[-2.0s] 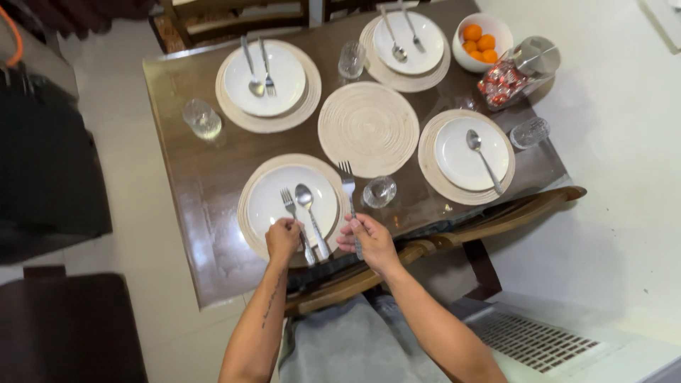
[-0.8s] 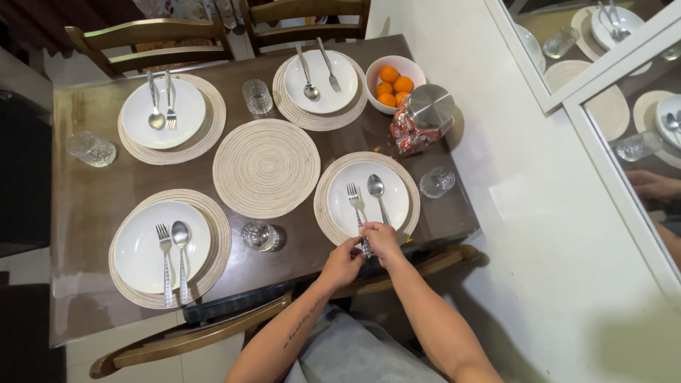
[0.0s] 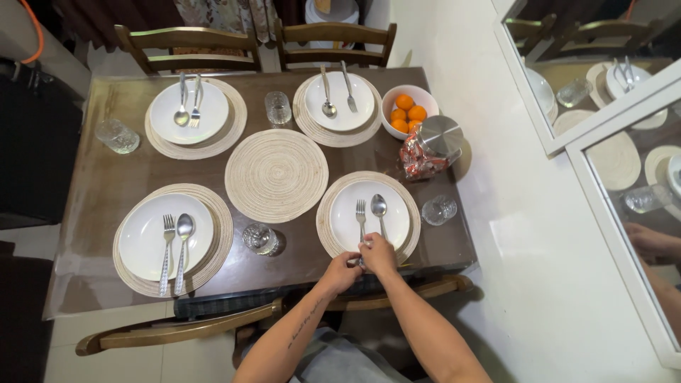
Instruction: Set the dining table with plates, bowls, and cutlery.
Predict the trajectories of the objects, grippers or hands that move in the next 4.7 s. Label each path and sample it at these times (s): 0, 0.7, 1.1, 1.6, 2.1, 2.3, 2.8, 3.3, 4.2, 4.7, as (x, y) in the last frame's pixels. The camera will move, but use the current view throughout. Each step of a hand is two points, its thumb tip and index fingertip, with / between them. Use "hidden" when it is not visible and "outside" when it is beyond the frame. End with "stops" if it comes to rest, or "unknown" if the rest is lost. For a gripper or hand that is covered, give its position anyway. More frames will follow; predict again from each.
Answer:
silver fork: (362, 226) (355, 245) (355, 245) hidden hidden hidden hidden hidden hidden hidden
left hand: (364, 267)/(362, 256) (223, 280)/(229, 267) outside outside outside outside outside outside outside outside
right hand: (360, 244)/(365, 237) (230, 263)/(235, 251) outside outside outside outside outside outside outside outside

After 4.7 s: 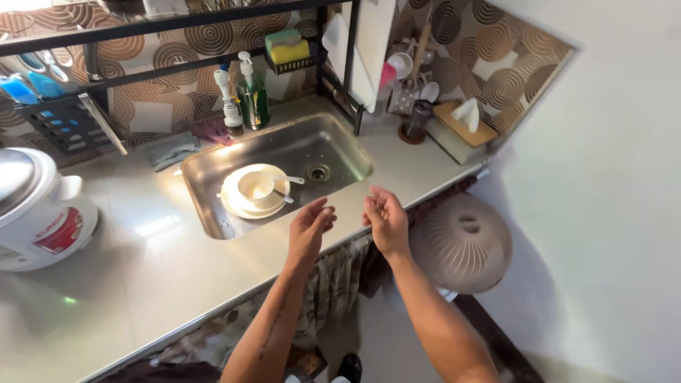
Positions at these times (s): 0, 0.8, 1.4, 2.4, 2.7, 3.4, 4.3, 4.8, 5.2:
white serving plate: hidden outside outside outside (448, 15) (615, 352) outside outside outside
left hand: (326, 209)/(326, 198) outside outside outside (398, 38)/(396, 9) (562, 297)/(565, 300) outside outside outside
right hand: (368, 200)/(369, 187) (334, 6)/outside outside outside (426, 67)/(436, 59) outside outside outside outside

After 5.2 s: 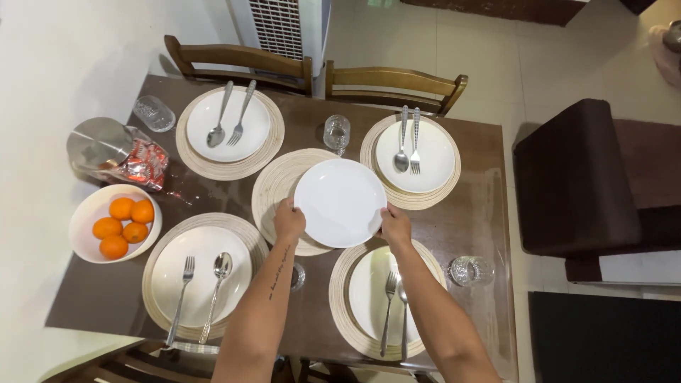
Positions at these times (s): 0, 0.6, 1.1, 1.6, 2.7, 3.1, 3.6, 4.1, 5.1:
left hand: (295, 207)/(293, 198) (305, 213)/(289, 196) (387, 321)/(380, 283) outside outside unknown
right hand: (384, 206)/(380, 201) (388, 212)/(397, 203) (464, 355)/(472, 338) outside outside unknown

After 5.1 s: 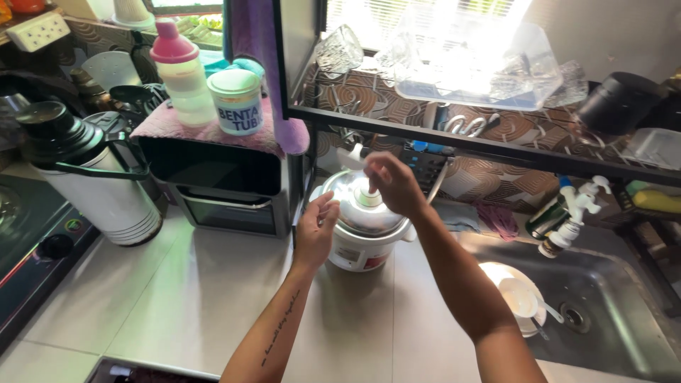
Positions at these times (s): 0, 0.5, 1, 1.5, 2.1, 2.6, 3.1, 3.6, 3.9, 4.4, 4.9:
white plastic rice spoon: (354, 161) (384, 216) outside outside hidden hidden hidden hidden hidden hidden hidden
left hand: (338, 209)/(332, 193) (359, 228)/(369, 210) outside outside unknown
right hand: (367, 172)/(367, 165) (375, 261)/(372, 250) outside outside unknown

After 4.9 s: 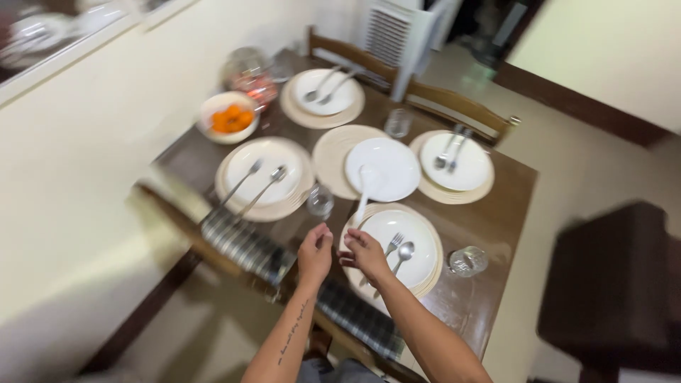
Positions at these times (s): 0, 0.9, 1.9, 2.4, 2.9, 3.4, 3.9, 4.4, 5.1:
left hand: (329, 234)/(324, 226) outside unknown
right hand: (348, 238)/(348, 231) outside unknown

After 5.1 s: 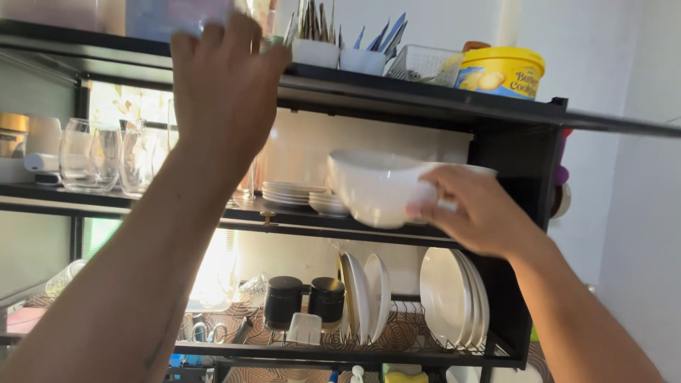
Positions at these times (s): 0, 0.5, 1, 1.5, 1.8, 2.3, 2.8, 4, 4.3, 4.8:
black-framed ribbed glass cabinet door: (298, 85) (274, 128) (275, 134) (319, 154) hidden hidden hidden hidden hidden hidden
white ceramic bowl: (383, 189) (398, 266) (422, 249) (437, 366) outside hidden hidden hidden hidden hidden
left hand: (259, 65)/(274, 63) (270, 192)/(279, 183) (288, 223)/(276, 210) (355, 321)/(376, 315) outside unknown
right hand: (413, 212)/(419, 188) (471, 284)/(454, 262) (483, 280)/(470, 256) outside outside unknown

